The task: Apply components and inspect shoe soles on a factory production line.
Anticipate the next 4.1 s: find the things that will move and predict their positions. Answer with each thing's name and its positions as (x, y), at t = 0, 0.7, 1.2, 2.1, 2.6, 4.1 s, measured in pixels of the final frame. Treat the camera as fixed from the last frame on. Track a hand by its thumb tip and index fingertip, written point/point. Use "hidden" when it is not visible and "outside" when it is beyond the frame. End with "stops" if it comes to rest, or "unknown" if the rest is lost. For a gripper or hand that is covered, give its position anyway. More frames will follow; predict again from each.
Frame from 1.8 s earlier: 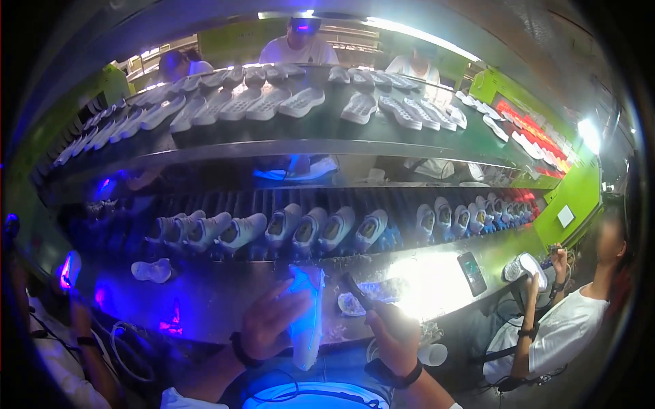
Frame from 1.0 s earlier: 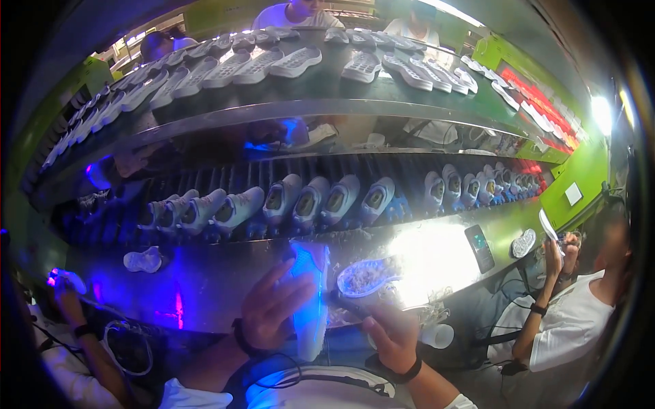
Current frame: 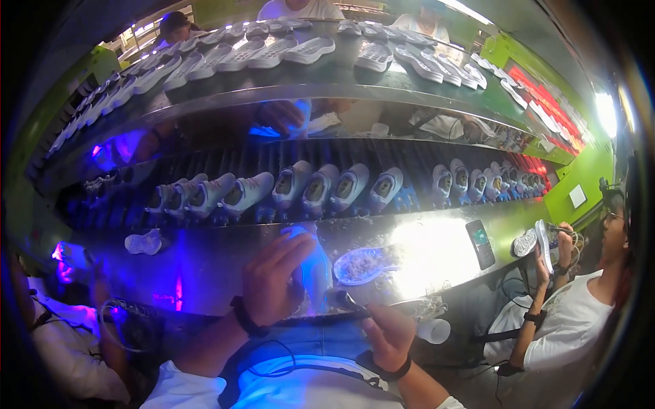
black brush applicator: (353, 304) (354, 295) (342, 301) (325, 293) (318, 306) (308, 287)
white shoe upper on last: (312, 268) (310, 294) (305, 303) (287, 292) (270, 271) (267, 287)
left hand: (299, 273)/(311, 243) (301, 309)/(307, 280) (292, 330)/(299, 304) (273, 302)/(283, 261) (256, 268)/(268, 261) (249, 259)/(279, 275)
right hand: (362, 320)/(365, 308) (376, 309)/(376, 294) (358, 314)/(359, 299) (345, 310)/(346, 297) (338, 319)/(340, 308) (340, 295)/(334, 276)

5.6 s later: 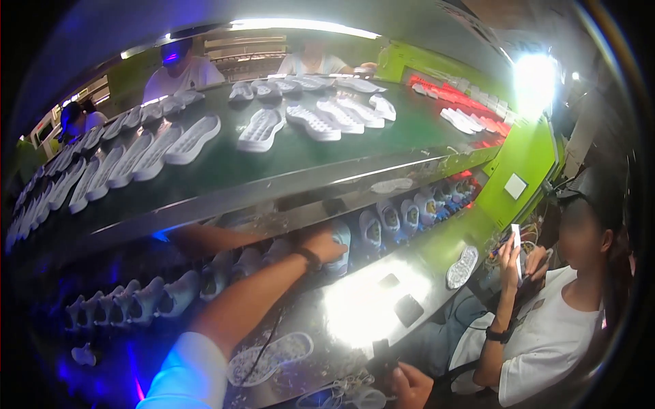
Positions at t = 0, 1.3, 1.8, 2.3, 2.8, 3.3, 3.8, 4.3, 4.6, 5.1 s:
black brush applicator: (387, 358) (238, 375) (208, 387) outside outside outside outside outside outside outside
white shoe upper on last: (339, 248) (315, 257) stops
white shoe upper on last: hidden (171, 401) outside (149, 404) (152, 398) (161, 403) outside outside outside (138, 401)
left hand: (344, 248)/(331, 228) (185, 403)/(174, 380) outside/(167, 407) (162, 408)/(157, 393) (157, 396)/(151, 376) (162, 401)/(153, 374) outside/(173, 404) outside outside (142, 407)/(143, 374)
right hand: (396, 370)/(390, 363) (255, 399)/(256, 389) (222, 407)/(224, 394) outside outside outside outside outside outside outside

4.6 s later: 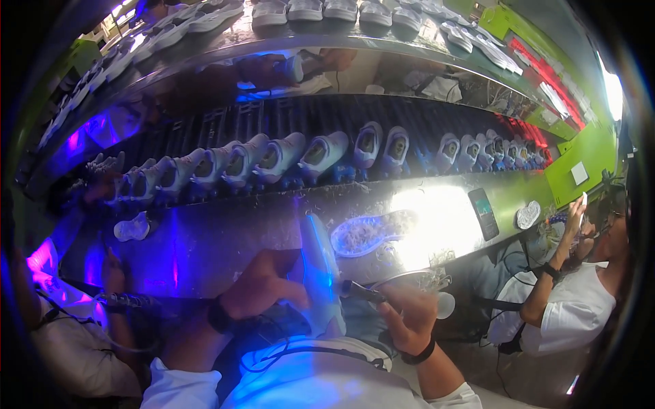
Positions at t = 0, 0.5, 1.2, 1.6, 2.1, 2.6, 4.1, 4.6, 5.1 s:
black brush applicator: (362, 292) (354, 289) (354, 265) (355, 256) (359, 265) (365, 268) hidden (438, 274) (355, 267)
white shoe upper on last: (320, 276) (297, 259) (292, 247) (295, 255) (301, 267) (305, 269) (429, 146) (398, 147) (398, 147)
white shoe upper on last: (395, 148) (395, 148) (395, 148) (395, 148) (395, 148) (395, 148) hidden (363, 146) (253, 206)
left hand: (303, 307)/(319, 276) (290, 271)/(298, 225) (274, 237)/(289, 238) (270, 234)/(297, 249) (283, 255)/(313, 268) (292, 274)/(318, 294) (433, 145)/(423, 138) (370, 157)/(355, 146) (268, 225)/(269, 191)
right hand: (379, 306)/(380, 289) (374, 305)/(376, 289) (383, 284)/(385, 266) (386, 266)/(386, 244) (388, 268)/(386, 243) (387, 271)/(387, 248) (459, 285)/(451, 282) (440, 293)/(439, 283) (368, 296)/(369, 289)

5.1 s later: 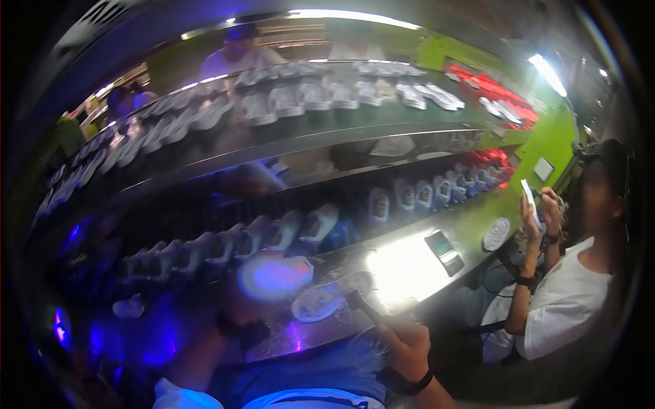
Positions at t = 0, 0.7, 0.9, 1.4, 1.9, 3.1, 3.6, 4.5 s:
black brush applicator: (366, 309) (295, 316) (293, 328) (285, 326) (284, 347) (289, 344) (279, 353) (263, 352)
white shoe upper on last: (274, 277) (237, 341) (238, 339) (233, 336) (230, 326) (241, 349) (225, 347) (205, 329)
left hand: (291, 289)/(289, 263) (252, 347)/(251, 328) (252, 345)/(250, 326) (249, 344)/(245, 322) (244, 329)/(239, 305) (245, 365)/(246, 341) (236, 376)/(245, 344) (204, 327)/(212, 306)
right hand: (382, 328)/(381, 323) (310, 333)/(313, 322) (307, 342)/(310, 331) (303, 343)/(304, 332) (295, 362)/(298, 352) (301, 356)/(300, 343) (289, 364)/(290, 352) (279, 362)/(281, 352)

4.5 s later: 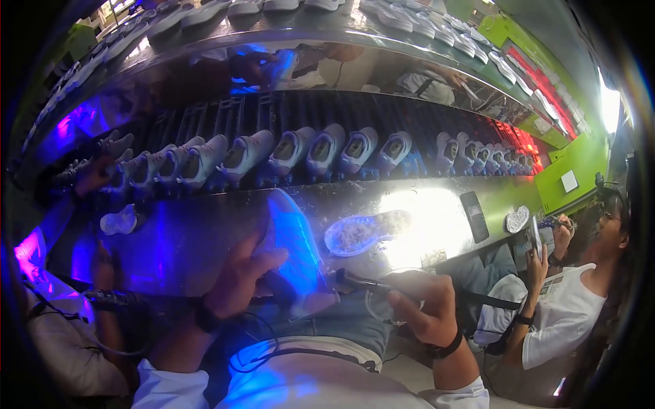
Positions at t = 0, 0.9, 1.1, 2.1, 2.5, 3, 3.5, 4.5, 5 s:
black brush applicator: (362, 283) (352, 261) (353, 262) (411, 253) (447, 259) (440, 265) (387, 258) (276, 262) (266, 264)
white shoe upper on last: (297, 254) (294, 263) (288, 262) (357, 222) (421, 147) (397, 150) stops
white shoe upper on last: (395, 150) (395, 150) (395, 150) (395, 150) (378, 149) (359, 148) (306, 183) (224, 284) (221, 275)
left hand: (280, 249)/(281, 221) (273, 243)/(305, 266) (270, 249)/(305, 272) (350, 205)/(353, 205) (424, 155)/(420, 134) (367, 156)/(353, 141) (309, 208)/(302, 166) (221, 301)/(219, 271) (219, 286)/(211, 264)
right hand: (388, 296)/(386, 283) (387, 267)/(390, 248) (384, 269)/(384, 249) (424, 263)/(419, 262) (459, 273)/(447, 283) (450, 277)/(441, 273) (398, 279)/(394, 279) (287, 287)/(291, 276) (283, 292)/(289, 277)

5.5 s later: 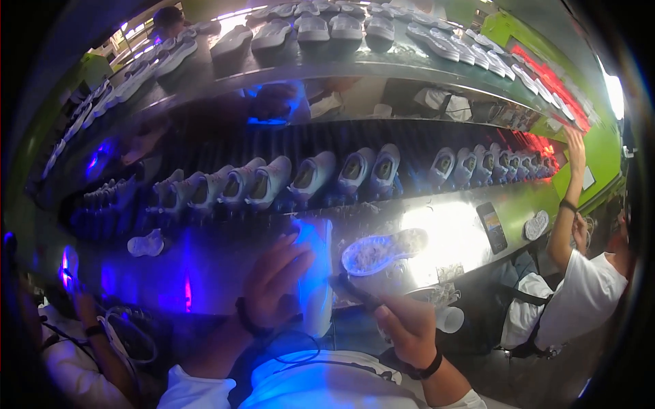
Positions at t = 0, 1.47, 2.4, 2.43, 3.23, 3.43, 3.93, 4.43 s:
black brush applicator: (357, 292) (356, 296) (338, 314) (338, 314) (321, 298) (319, 303) (320, 300) (302, 286)
white shoe upper on last: (314, 276) (305, 295) (288, 298) (289, 297) (270, 286) (258, 278) (251, 270) (255, 278)
left hand: (313, 289)/(312, 256) (301, 314)/(300, 284) (282, 319)/(286, 302) (280, 319)/(290, 298) (263, 294)/(270, 255) (254, 281)/(260, 245) (242, 261)/(256, 257) (236, 256)/(256, 268)
right hand: (376, 313)/(375, 306) (371, 310)/(374, 294) (353, 329)/(356, 315) (353, 329)/(355, 316) (339, 312)/(341, 298) (336, 318)/(338, 305) (337, 315)/(340, 300) (336, 299)/(335, 281)

